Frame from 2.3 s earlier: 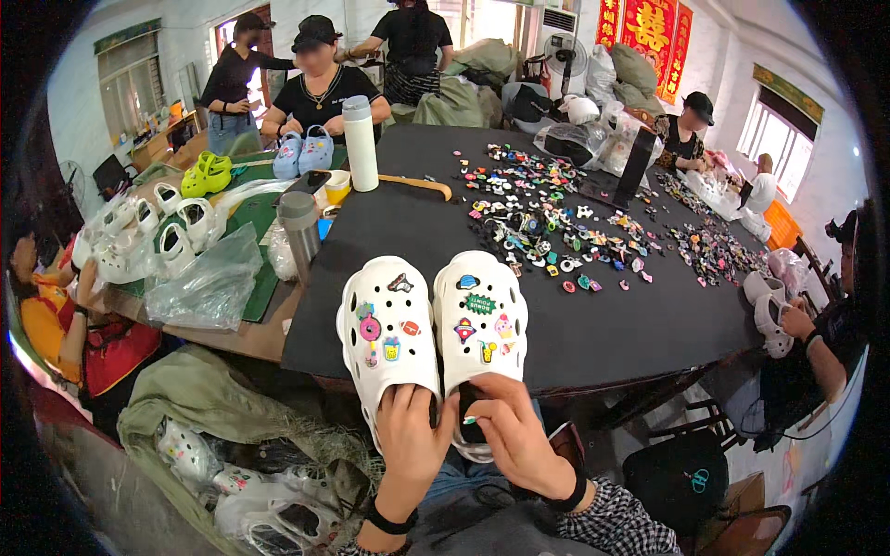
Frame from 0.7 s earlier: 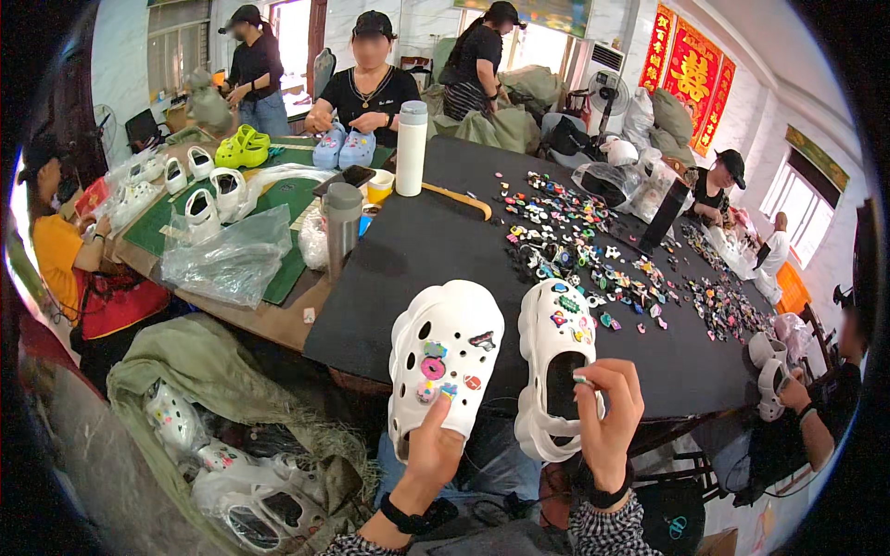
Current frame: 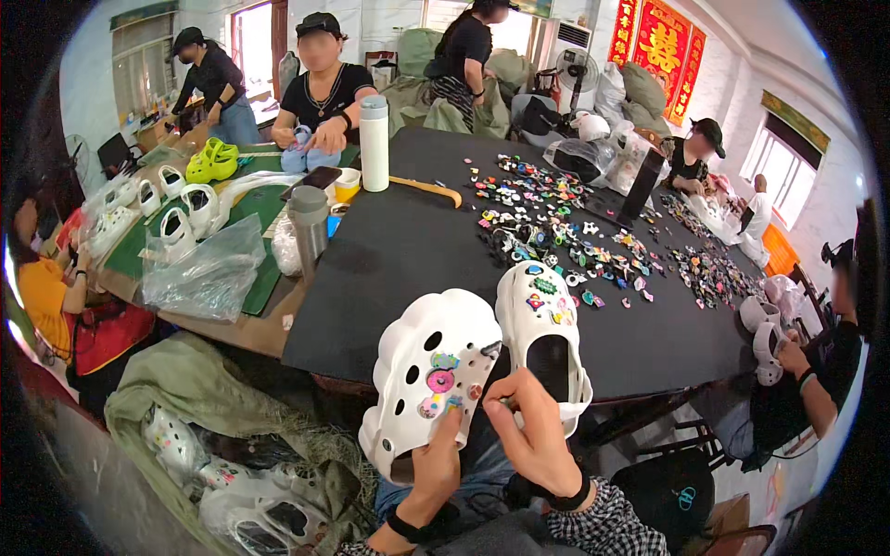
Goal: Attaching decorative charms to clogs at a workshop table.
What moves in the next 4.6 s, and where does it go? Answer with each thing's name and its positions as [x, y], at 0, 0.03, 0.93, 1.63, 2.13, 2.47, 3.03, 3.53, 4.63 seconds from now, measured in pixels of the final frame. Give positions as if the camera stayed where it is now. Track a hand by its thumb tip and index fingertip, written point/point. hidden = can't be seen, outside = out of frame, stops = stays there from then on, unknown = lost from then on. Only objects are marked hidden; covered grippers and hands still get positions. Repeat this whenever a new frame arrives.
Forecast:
white clog with football charm: [431, 382] [433, 382] [421, 428] [419, 430] [404, 432] [406, 424] [415, 391] [420, 374] [397, 404]
round pink donut charm: [441, 379] [444, 382] hidden hidden hidden hidden [492, 452] hidden hidden
green and blue charm: [444, 361] [449, 363] hidden hidden hidden hidden [423, 374] [416, 346] hidden
left hand: [457, 419]/[455, 403] [459, 421]/[457, 404] [458, 432]/[455, 409] [436, 442]/[434, 423] [443, 448]/[445, 431] [443, 455]/[444, 439] [416, 428]/[407, 393] [412, 402]/[404, 368] [445, 455]/[433, 411]
right hand: [498, 404]/[491, 398] [493, 404]/[488, 398] [481, 457]/[461, 433] [490, 464]/[456, 452] [472, 474]/[452, 476] [474, 473]/[464, 474] [480, 466]/[489, 440] [625, 226]/[630, 242] [481, 401]/[480, 383]

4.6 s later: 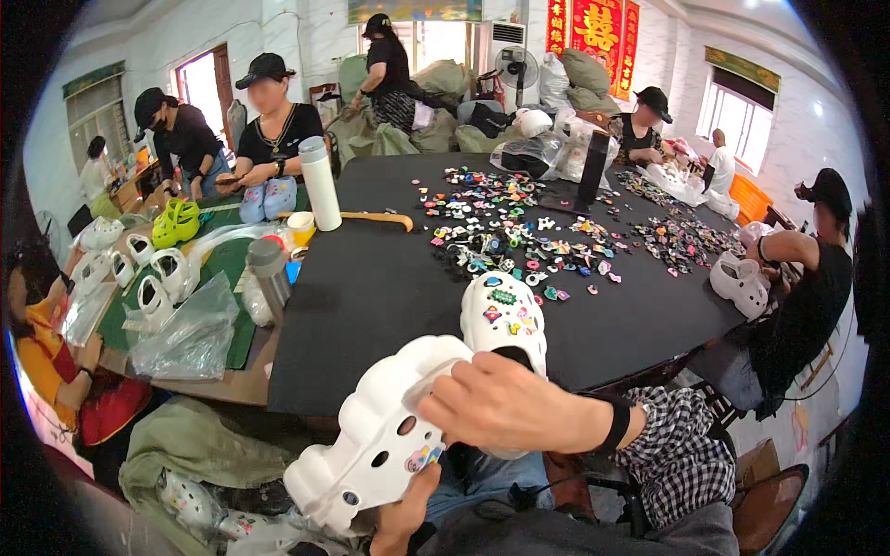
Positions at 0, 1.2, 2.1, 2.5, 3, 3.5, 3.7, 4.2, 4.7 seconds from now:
white clog with football charm: [378, 431] [370, 417] [381, 401] [379, 391] [384, 393] [393, 389] [394, 395] [385, 393] [383, 395]
small pink and green charm: hidden hidden hidden [544, 364] [556, 359] [548, 362] [522, 359] [431, 362] hidden
left hand: [434, 471]/[413, 432] [378, 446]/[359, 412] [371, 424]/[369, 401] [374, 417]/[374, 390] [374, 417]/[374, 391] [398, 413]/[395, 387] [415, 414]/[410, 392] [429, 407]/[425, 389] [436, 412]/[434, 393]
right hand: [447, 417]/[441, 400] [537, 254]/[542, 231] [538, 380]/[538, 330] [548, 337]/[529, 327] [557, 372]/[544, 345] [544, 376]/[540, 344] [521, 376]/[507, 356] [444, 367]/[437, 355] [423, 374]/[419, 361]

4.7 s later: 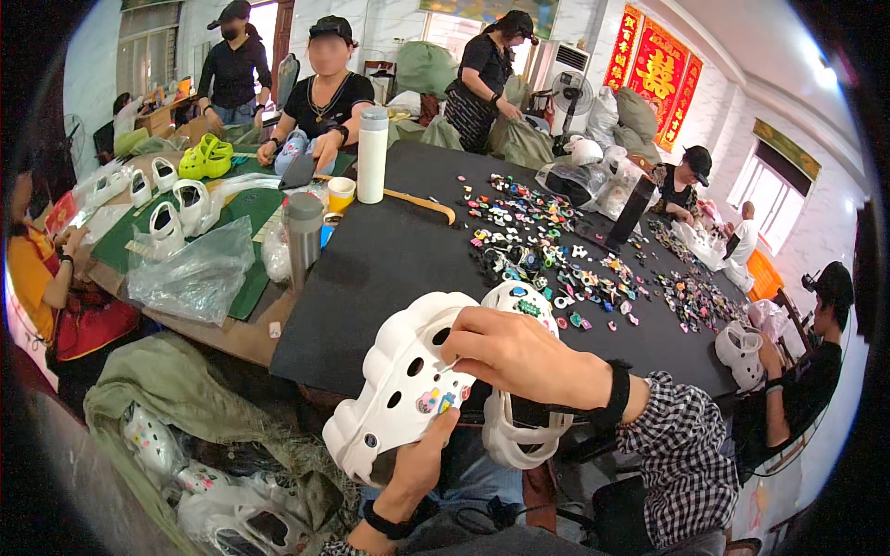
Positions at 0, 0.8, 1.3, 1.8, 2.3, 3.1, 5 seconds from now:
white clog with football charm: [400, 382] [402, 385] [404, 396] [411, 399] [412, 401] [382, 367] [379, 337]
white clog with planet charm: [524, 396] [524, 396] [524, 396] [524, 396] [524, 396] [524, 396] [518, 374]
small pink and green charm: hidden hidden hidden [460, 381] [463, 381] [365, 334] [382, 276]
left hand: [452, 410]/[452, 391] [456, 414]/[452, 389] [456, 418]/[451, 391] [459, 425]/[455, 400] [463, 421]/[461, 398] [359, 375]/[377, 354] [393, 421]/[386, 384]
right hand: [460, 370]/[460, 357] [476, 363]/[467, 352] [471, 366]/[429, 298] [473, 373]/[444, 321] [468, 365]/[444, 315] [489, 453]/[463, 430] [549, 470]/[539, 434]

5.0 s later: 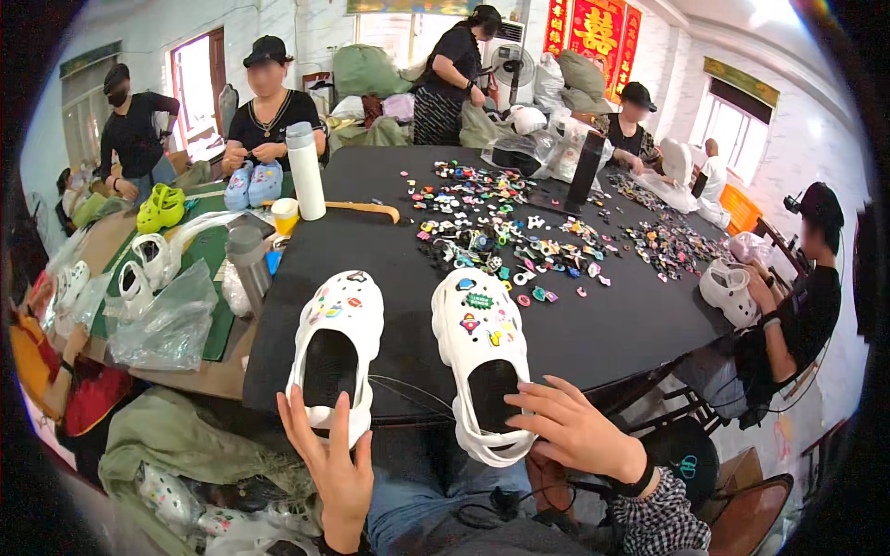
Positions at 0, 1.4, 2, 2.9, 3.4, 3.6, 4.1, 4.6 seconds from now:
white clog with planet charm: [483, 364] [464, 375] [463, 389] [441, 401] [440, 406] [432, 406] [435, 411] [434, 414]
green starburst text charm: [478, 300] [465, 358] [484, 383] hidden hidden hidden hidden hidden
left hand: [366, 434]/[346, 400] [439, 416]/[451, 391] [460, 429]/[466, 405] [488, 426]/[482, 410] [476, 437]/[476, 415] [458, 438]/[467, 421] [456, 449]/[456, 422] [450, 448]/[459, 435]
right hand: [536, 456]/[515, 422] [470, 491]/[451, 483] [503, 423]/[498, 418] [497, 384]/[501, 403] [496, 403]/[499, 413] [484, 409]/[495, 412] [495, 418]/[516, 424] [504, 422]/[527, 425]

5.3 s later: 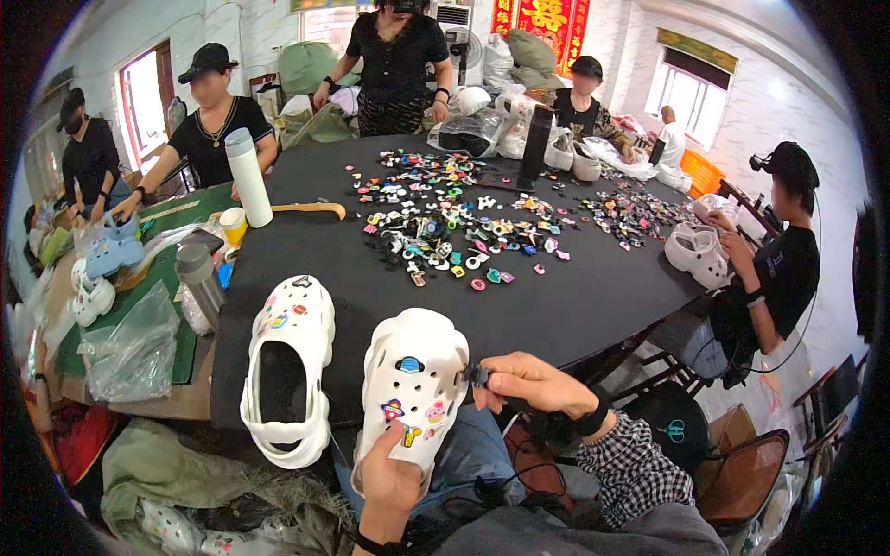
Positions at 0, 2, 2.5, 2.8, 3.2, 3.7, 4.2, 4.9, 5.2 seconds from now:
white clog with planet charm: [412, 396] [405, 370] [382, 352] [385, 358] [384, 364] [387, 361] [385, 364] stops
left hand: [399, 424]/[404, 396] [407, 394]/[401, 369] [371, 384]/[397, 365] [372, 396]/[389, 379] [369, 406]/[383, 395] [375, 402]/[389, 393] unknown
right hand: [491, 379]/[477, 402] [491, 275]/[487, 265] [492, 259]/[491, 253] [481, 201]/[475, 199] [432, 220]/[426, 220] [424, 248]/[415, 236] [453, 226]/[450, 222] [459, 223]/[454, 218] [450, 231]/[441, 226]

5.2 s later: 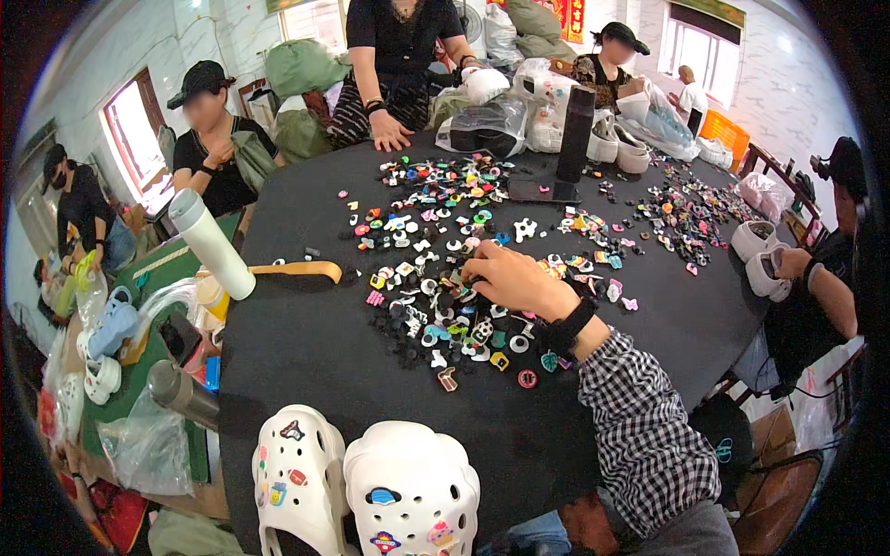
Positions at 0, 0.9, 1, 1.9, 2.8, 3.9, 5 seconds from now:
right hand: [480, 281]/[467, 273] [448, 317]/[447, 306] [466, 305]/[460, 300] [451, 300]/[441, 300] [480, 341]/[483, 325] [478, 306]/[467, 300] [465, 323]/[463, 319]

